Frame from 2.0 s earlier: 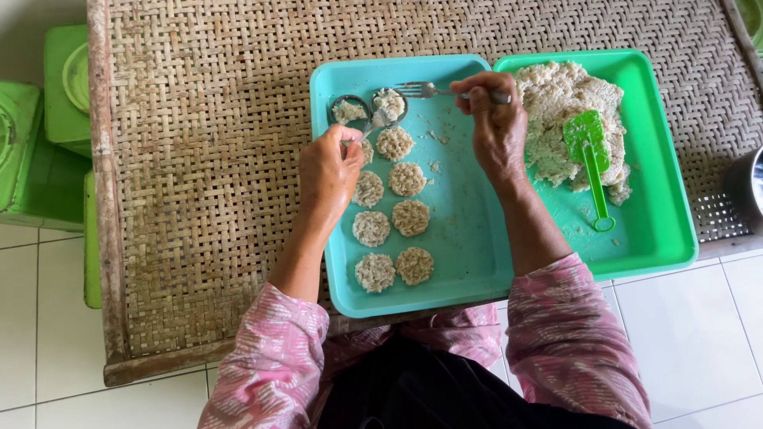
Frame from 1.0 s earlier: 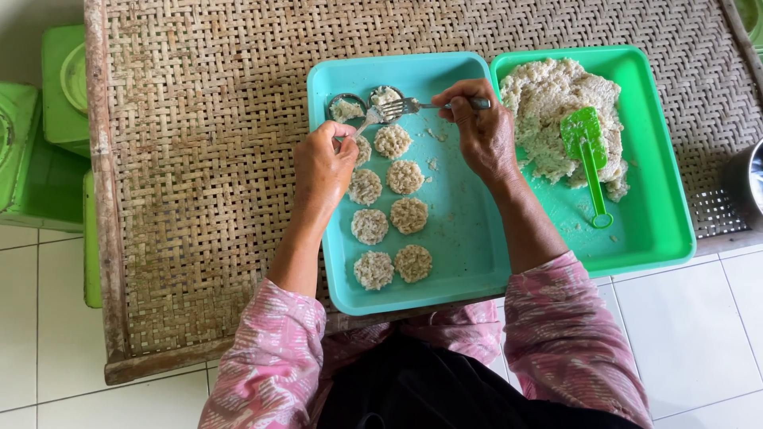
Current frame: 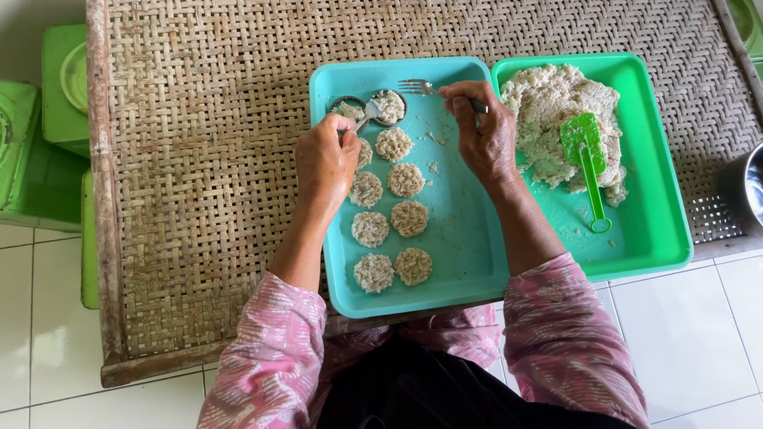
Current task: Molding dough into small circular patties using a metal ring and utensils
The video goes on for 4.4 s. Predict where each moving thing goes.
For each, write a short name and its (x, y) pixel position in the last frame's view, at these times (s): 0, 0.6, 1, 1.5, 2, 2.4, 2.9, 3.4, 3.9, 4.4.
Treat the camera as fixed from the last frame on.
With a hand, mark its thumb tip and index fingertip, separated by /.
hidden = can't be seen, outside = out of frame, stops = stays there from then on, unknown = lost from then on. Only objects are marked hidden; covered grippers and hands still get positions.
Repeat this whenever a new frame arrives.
large metal fork: (441, 92) (437, 91) (422, 97) (435, 95) (431, 97) (437, 102) (436, 95) (435, 95) (575, 84) (611, 167)
small metal fork: (360, 123) (363, 120) (358, 119) (359, 118) (357, 122) (360, 127) (343, 122) (325, 129) (329, 126) (332, 128)
left hand: (348, 136)/(353, 129) (352, 133)/(357, 127) (345, 134)/(352, 125) (349, 133)/(348, 128) (347, 136)/(346, 130) (351, 139)/(349, 133) (339, 133)/(337, 128) (315, 144)/(314, 139) (321, 145)/(319, 135) (322, 144)/(321, 135)
right hand: (458, 93)/(449, 93) (455, 95)/(446, 94) (436, 103)/(430, 104) (452, 100)/(448, 96) (448, 100)/(445, 96) (453, 102)/(451, 98) (453, 99)/(448, 97) (455, 97)/(449, 92) (616, 68)/(618, 55) (643, 162)/(639, 160)

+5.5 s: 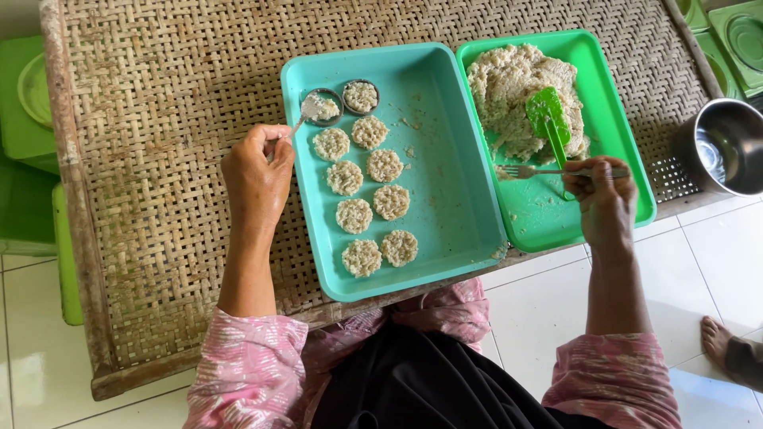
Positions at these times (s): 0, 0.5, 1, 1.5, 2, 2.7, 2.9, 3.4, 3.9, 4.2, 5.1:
large metal fork: (558, 172) (419, 81) (367, 84) (368, 84) (374, 82) (377, 85) (370, 87) (365, 89) (369, 99) (374, 82) (374, 91)
small metal fork: (297, 125) (290, 108) (306, 117) (305, 120) (303, 123) (294, 110) (293, 118) (295, 121) (301, 131) stops
left hand: (286, 143)/(285, 134) (282, 127)/(279, 116) (301, 132)/(300, 122) (296, 134)/(296, 127) (289, 140)/(290, 132) (281, 128)/(284, 120) (281, 133)/(281, 124) (283, 138)/(283, 129) (292, 147)/(290, 140) (294, 144)/(291, 138) (295, 141)/(290, 134)
right hand: (601, 162)/(593, 163) (450, 70)/(438, 72) (385, 81)/(378, 83) (389, 79)/(380, 80) (397, 76)/(391, 75) (398, 78)/(392, 81) (393, 81)/(385, 82) (386, 83)/(381, 85) (383, 89)/(379, 92) (384, 80)/(382, 78) (389, 88)/(384, 88)

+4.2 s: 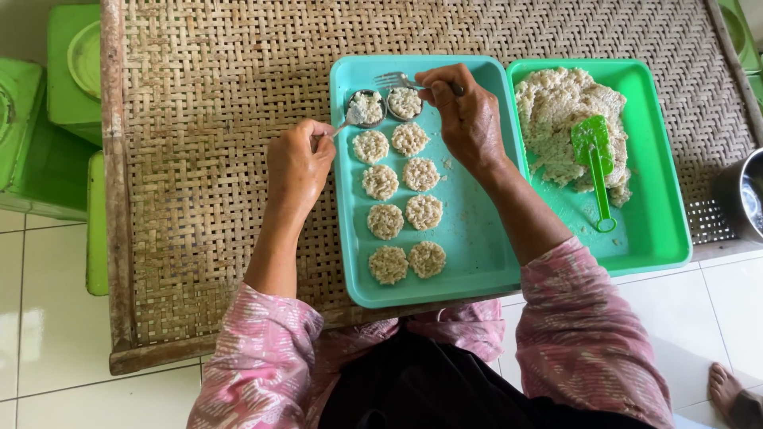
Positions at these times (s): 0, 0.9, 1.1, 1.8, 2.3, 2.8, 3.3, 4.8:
large metal fork: (420, 86) (418, 95) (406, 96) (401, 87) (412, 93) (412, 86) (398, 88) (436, 89)
small metal fork: (341, 125) (338, 124) (337, 122) (322, 118) (336, 123) (329, 115) (324, 120) (373, 113)
left hand: (330, 140)/(327, 133) (332, 136)/(327, 129) (331, 138)/(327, 130) (311, 136)/(311, 127) (329, 136)/(326, 130) (321, 129)/(318, 121) (315, 137)/(312, 129) (366, 126)/(363, 116)
right hand: (431, 85)/(428, 82) (433, 93)/(428, 93) (422, 94)/(417, 96) (411, 90)/(414, 96) (424, 89)/(423, 91) (423, 86)/(421, 84) (413, 91)/(409, 92) (460, 83)/(452, 82)

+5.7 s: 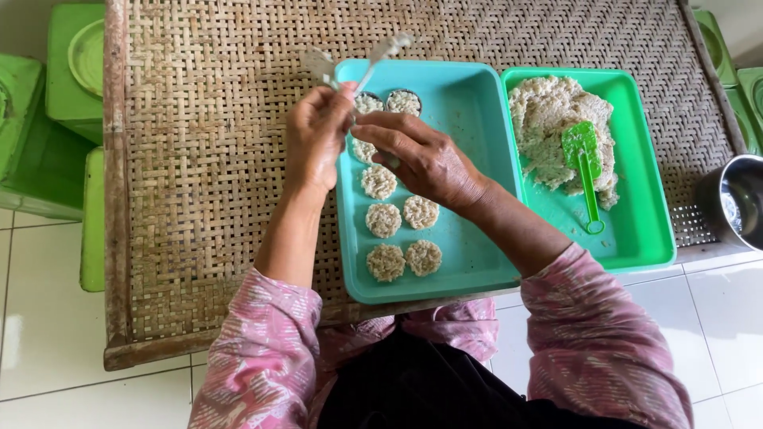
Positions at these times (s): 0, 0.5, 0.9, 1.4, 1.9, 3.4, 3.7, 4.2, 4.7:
large metal fork: (348, 107) (286, 128) (288, 143) (320, 152) (338, 161) (332, 156) (348, 158) (399, 155) (397, 168)
small metal fork: (365, 76) (304, 100) (305, 119) (340, 135) (356, 142) (353, 140) (368, 144) (422, 139) (421, 154)
metal ring mold: (367, 106) (366, 113) (367, 110) (469, 226) (463, 247) stops
metal ring mold: (403, 104) (403, 104) (403, 104) (403, 104) (403, 104) (455, 148) (462, 197) stops
left hand: (347, 90)/(350, 98) (293, 122)/(293, 115) (295, 141)/(294, 132) (328, 146)/(328, 150) (344, 153)/(344, 157) (342, 160)/(343, 151) (360, 158)/(359, 163) (410, 156)/(408, 161) (408, 168)/(406, 173)
right hand: (375, 151)/(357, 132) (360, 130)/(374, 94) (358, 118)/(367, 89) (469, 250)/(461, 203) (461, 271)/(455, 220) (454, 168)/(446, 116) (458, 224)/(458, 168) (450, 219)/(445, 184) (580, 197)/(599, 180)

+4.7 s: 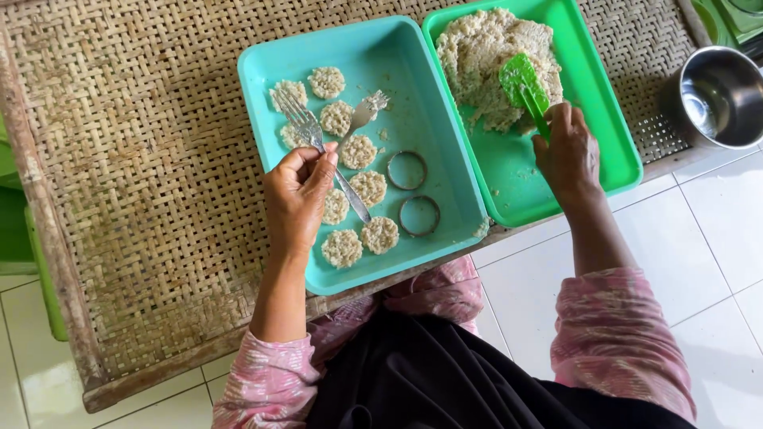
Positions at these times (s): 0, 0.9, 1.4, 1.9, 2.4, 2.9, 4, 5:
large metal fork: (324, 155) (318, 161) (323, 166) (327, 170) (350, 198) (361, 200) (354, 200) (346, 214)
small metal fork: (347, 135) (339, 140) (344, 144) (351, 150) (372, 178) (380, 191) (372, 188) (369, 201)
green plastic spatula: (532, 102) (546, 137) (530, 153) (486, 163) (455, 174) (454, 178) (531, 126) (476, 208)
small lump of dough: hidden hidden (487, 131) (435, 150) (409, 163) (410, 171) stops
left hand: (335, 154)/(337, 158) (328, 166)/(329, 157) (334, 166)/(336, 160) (339, 173)/(341, 166) (357, 195)/(357, 199) (369, 201)/(366, 203) (363, 205)/(357, 204) (353, 220)/(348, 218)
right hand: (537, 138)/(551, 117) (569, 155)/(557, 138) (554, 168)/(543, 155) (520, 181)/(508, 162) (483, 186)/(470, 177) (488, 194)/(471, 183) (560, 146)/(547, 129) (516, 221)/(500, 207)

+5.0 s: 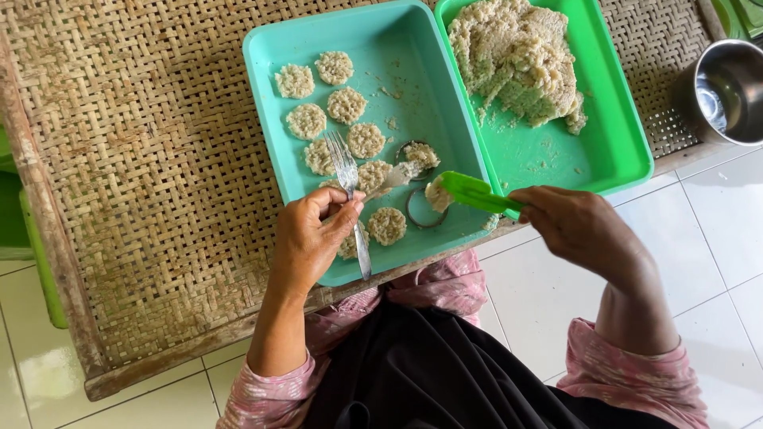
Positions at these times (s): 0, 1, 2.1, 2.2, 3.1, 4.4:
large metal fork: (353, 203) (369, 226) (531, 144) (540, 150) (521, 182) (477, 171)
small metal fork: (377, 189) (390, 215) (409, 176) (408, 175) (388, 185) (379, 188)
green plastic spatula: (486, 199) (527, 161) (553, 143) stops
small lump of dough: (438, 194) (428, 207) stops
left hand: (360, 209)/(355, 207) (377, 231)/(373, 230) (402, 187)/(401, 180) (401, 193)/(397, 177) (382, 203)/(380, 192) (368, 209)/(372, 199)
right hand: (526, 213)/(510, 199) (565, 185)/(554, 166) (549, 176)/(545, 167) (563, 179)/(570, 167) (544, 184)/(562, 175) (490, 171)/(489, 173)

